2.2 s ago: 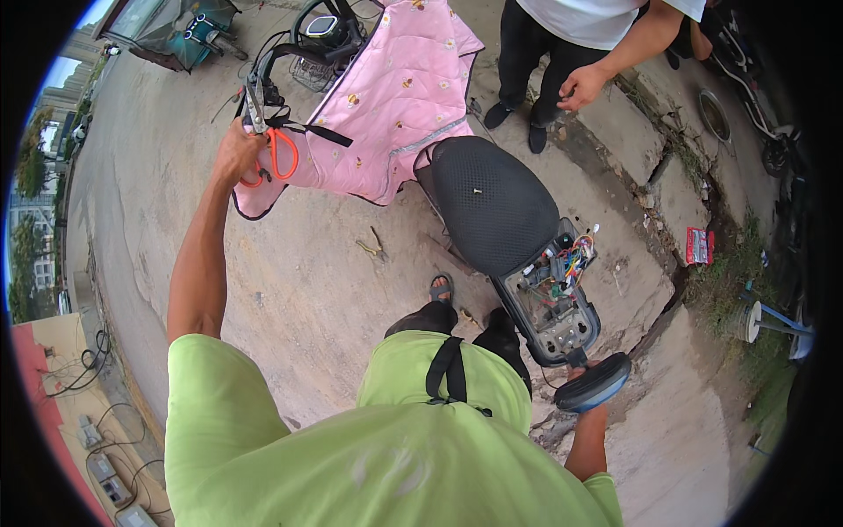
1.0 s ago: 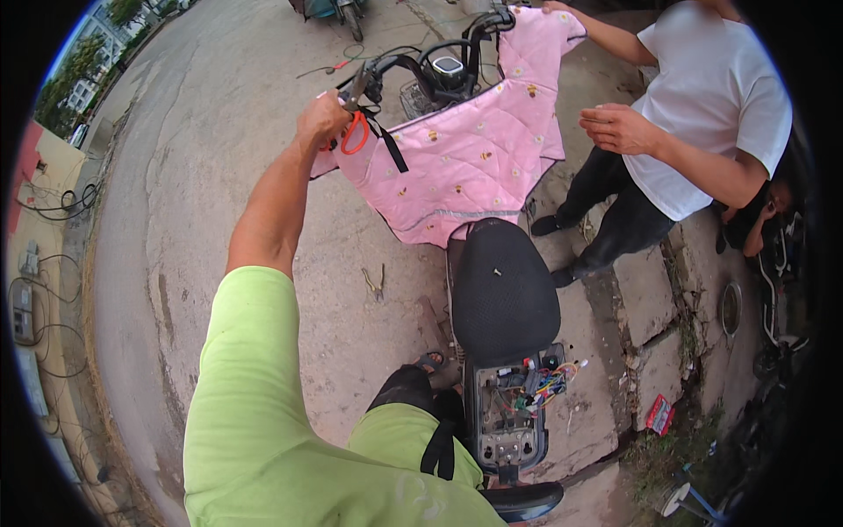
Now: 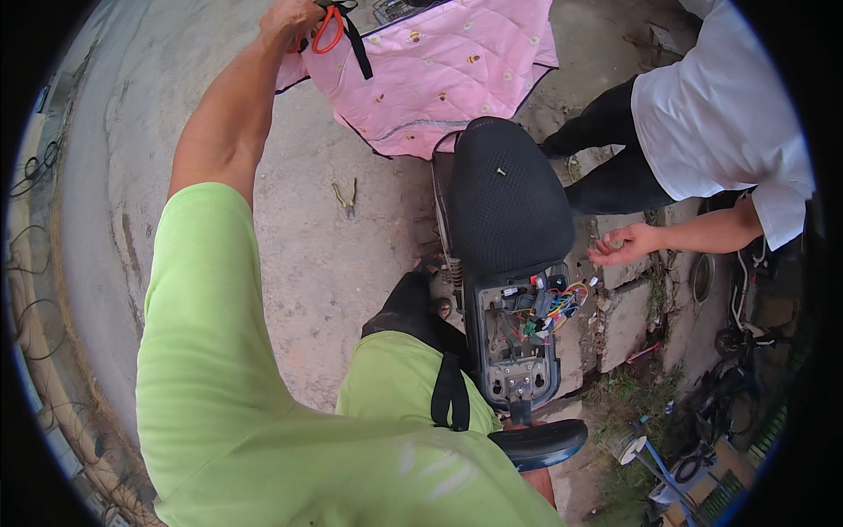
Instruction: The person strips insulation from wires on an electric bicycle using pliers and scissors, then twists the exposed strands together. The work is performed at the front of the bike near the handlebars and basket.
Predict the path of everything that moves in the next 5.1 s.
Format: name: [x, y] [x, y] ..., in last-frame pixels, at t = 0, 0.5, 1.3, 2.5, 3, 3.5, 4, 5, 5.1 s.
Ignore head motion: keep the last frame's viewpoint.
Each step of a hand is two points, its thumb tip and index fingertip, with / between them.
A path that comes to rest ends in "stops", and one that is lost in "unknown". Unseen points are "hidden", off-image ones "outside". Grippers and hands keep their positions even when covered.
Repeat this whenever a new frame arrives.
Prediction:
orange-handled scissors: [327, 22] [356, 8] [368, 25] [428, 72] [421, 86] [388, 79] hidden [385, 297] [361, 294]
electric bicycle with pink cover: [474, 142] [489, 133] [476, 145] [452, 147] [442, 145] [447, 134] [444, 143] [477, 152] [477, 152]
short thin wire piece: hidden hidden hidden hidden hidden hidden hidden [473, 452] [460, 441]
left hand: [331, 8]/[319, 19] outside [360, 15]/[348, 5] [435, 77]/[433, 80] [434, 73]/[429, 80] [394, 69]/[391, 74] unknown
right hand: [526, 420]/[514, 417] [528, 415]/[515, 413] [514, 420]/[494, 416] [519, 407]/[509, 405] [508, 416]/[502, 411] [507, 416]/[498, 412] [506, 422]/[499, 423] [483, 466]/[480, 448] [461, 442]/[456, 411]

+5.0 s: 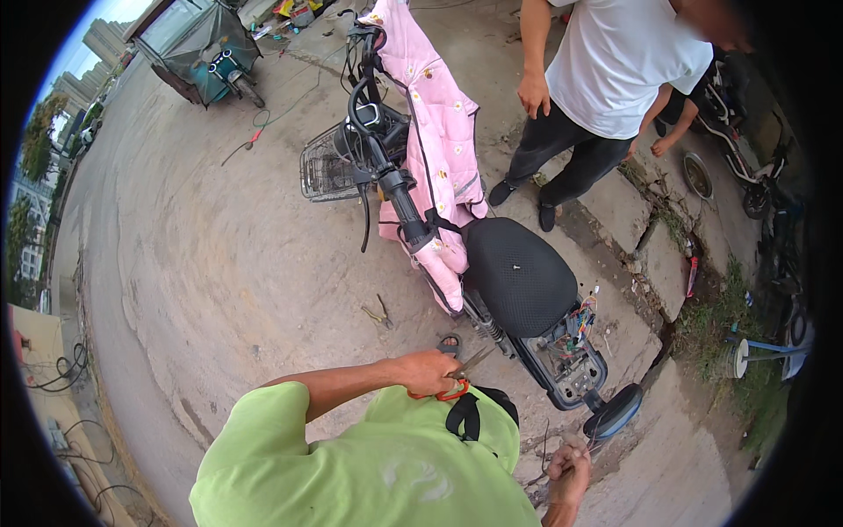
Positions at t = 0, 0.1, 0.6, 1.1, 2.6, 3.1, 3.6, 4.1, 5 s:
orange-handled scissors: [454, 378] [438, 385] [426, 425] [334, 378] [325, 135] [341, 145] [335, 132] [329, 87] [343, 147]
short thin wire piece: [569, 444] [553, 441] [504, 451] [439, 412] [330, 130] [315, 118] [315, 117] [313, 111] [314, 126]
left hand: [456, 383]/[447, 375] [447, 389]/[439, 391] [432, 435]/[433, 435] [335, 382]/[350, 373] [326, 143]/[325, 135] [330, 162]/[343, 138] [324, 134]/[333, 132] [312, 102]/[314, 103] [333, 160]/[343, 136]
right hand: [580, 449]/[573, 439] [555, 441]/[540, 424] [508, 455]/[494, 444] [427, 415]/[419, 406] [318, 133]/[314, 134] [305, 119]/[305, 116] [306, 116]/[304, 117] [306, 112]/[301, 115] [308, 124]/[308, 125]

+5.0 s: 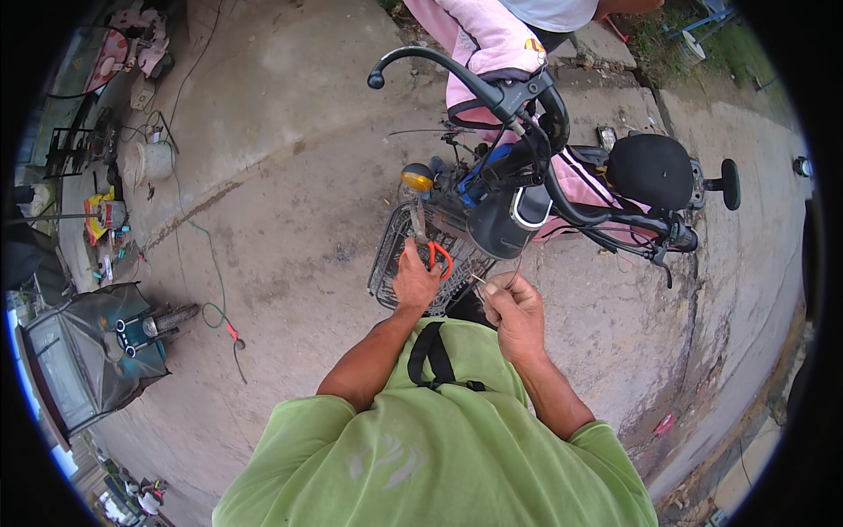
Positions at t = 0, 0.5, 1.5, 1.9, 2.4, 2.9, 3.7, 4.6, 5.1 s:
orange-handled scissors: [425, 246] [417, 333] [425, 335] [426, 335] [428, 337] [430, 335] [429, 331] stops
short thin wire piece: [501, 281] [497, 274] [486, 282] [485, 283] [479, 288] [482, 288] [480, 286] [484, 287] [482, 277]
left hand: [437, 268]/[408, 238] [435, 337]/[431, 307] [437, 343]/[436, 321] [435, 343]/[434, 322] [434, 340]/[433, 320] [434, 344]/[438, 318] [433, 339]/[427, 325] [435, 334]/[431, 315] [437, 342]/[433, 323]
right hand: [487, 287]/[488, 288] [479, 282]/[476, 284] [470, 293]/[471, 292] [470, 292]/[472, 292] [470, 293]/[475, 296] [474, 294]/[476, 298] [472, 293]/[476, 294] [469, 291]/[478, 294] [466, 287]/[469, 292]

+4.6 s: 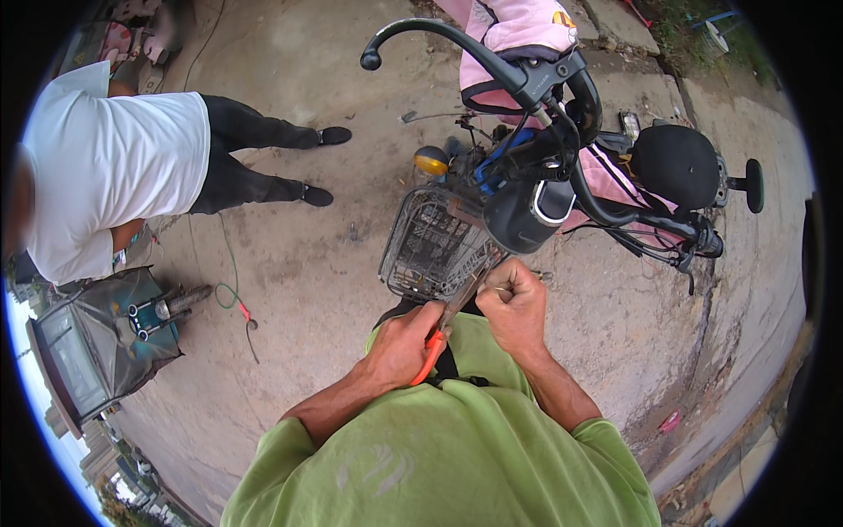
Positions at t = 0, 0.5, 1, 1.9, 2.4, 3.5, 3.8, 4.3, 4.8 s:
orange-handled scissors: [443, 327] [440, 327] [438, 329] [438, 329] [441, 326] [433, 243] stops
short thin wire piece: [499, 287] [498, 276] [497, 283] [496, 280] [491, 275] [497, 281] [495, 287] [483, 300] [478, 329]
left hand: [446, 333]/[442, 313] [447, 342]/[444, 321] [441, 335]/[441, 315] [436, 335]/[431, 319] [437, 334]/[434, 316] [441, 267]/[421, 230] [433, 266]/[426, 241] [458, 313]/[465, 303] [460, 346]/[459, 342]
right hand: [483, 290]/[492, 294] [480, 286]/[483, 292] [482, 292]/[487, 294] [479, 290]/[484, 294] [478, 284]/[486, 288] [486, 282]/[489, 282] [484, 289]/[488, 289] [473, 313]/[478, 314] [470, 345]/[476, 351]

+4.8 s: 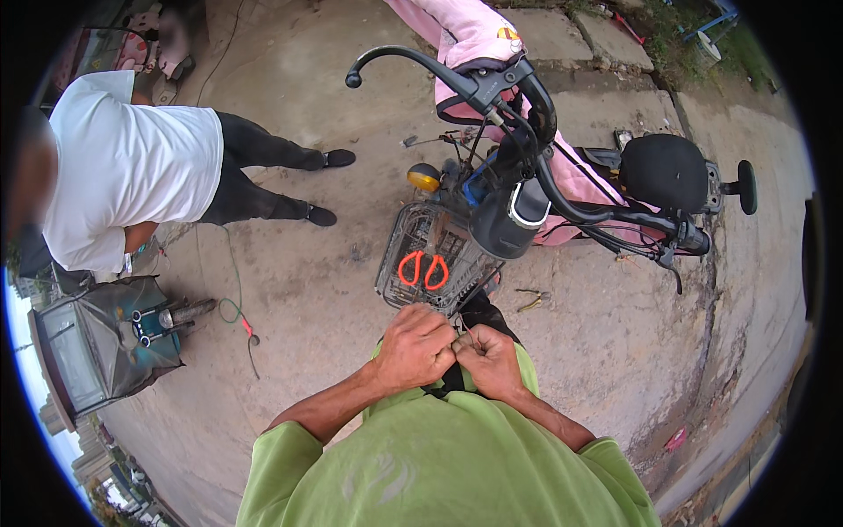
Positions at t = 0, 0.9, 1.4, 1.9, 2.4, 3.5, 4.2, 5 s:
yellow-and-black pliers: [533, 299] [533, 299] [533, 299] [533, 299] [533, 299] [534, 341] [513, 393] [363, 328]
short thin wire piece: [462, 329] [502, 312] [470, 314] [509, 358] [550, 405] [532, 398] [595, 379] [417, 317]
left hand: [444, 345]/[443, 340] [444, 320]/[448, 308] [417, 304]/[420, 301] [431, 323]/[433, 319] [505, 360]/[503, 353] [522, 336]/[517, 331] [487, 439]/[509, 420] [358, 381]/[382, 351]
right hand: [455, 346]/[462, 352] [491, 323]/[492, 324] [456, 335]/[457, 337] [493, 370]/[494, 373] [541, 416]/[539, 420] [518, 416]/[518, 420] [578, 391]/[575, 391] [394, 327]/[399, 332]

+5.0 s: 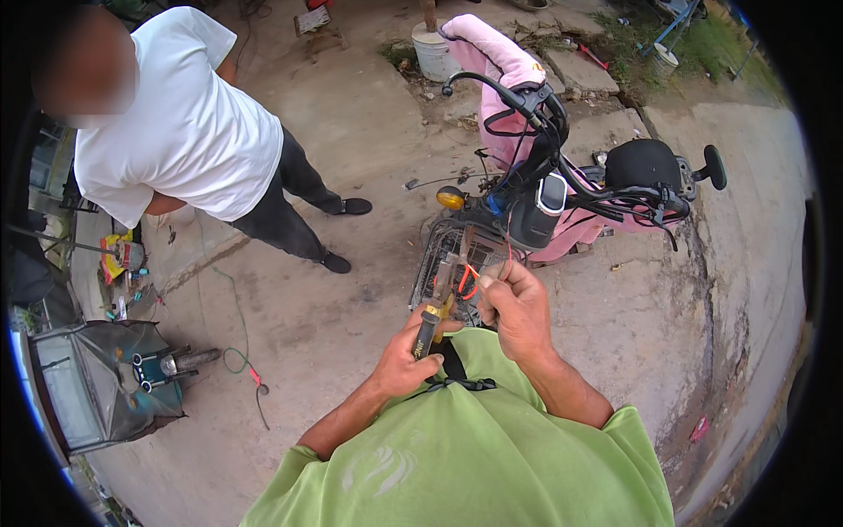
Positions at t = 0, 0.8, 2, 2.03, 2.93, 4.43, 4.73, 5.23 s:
yellow-and-black pliers: [436, 308] [440, 291] [461, 288] [463, 288] [468, 293] [461, 284] [442, 272] [459, 277]
short thin wire piece: [502, 267] [479, 255] [497, 246] [497, 246] [503, 254] [508, 250] [513, 247] [510, 230]
left hand: [434, 362]/[457, 326] [433, 329]/[445, 309] [454, 327]/[463, 310] [456, 331]/[466, 314] [462, 332]/[471, 324] [466, 321]/[473, 311] [457, 314]/[465, 300] [458, 324]/[471, 296]
right hand: [483, 280]/[487, 286] [462, 273]/[467, 278] [487, 269]/[497, 273] [486, 267]/[495, 272] [485, 271]/[500, 278] [498, 267]/[502, 272] [502, 260]/[501, 263] [503, 239]/[497, 253]

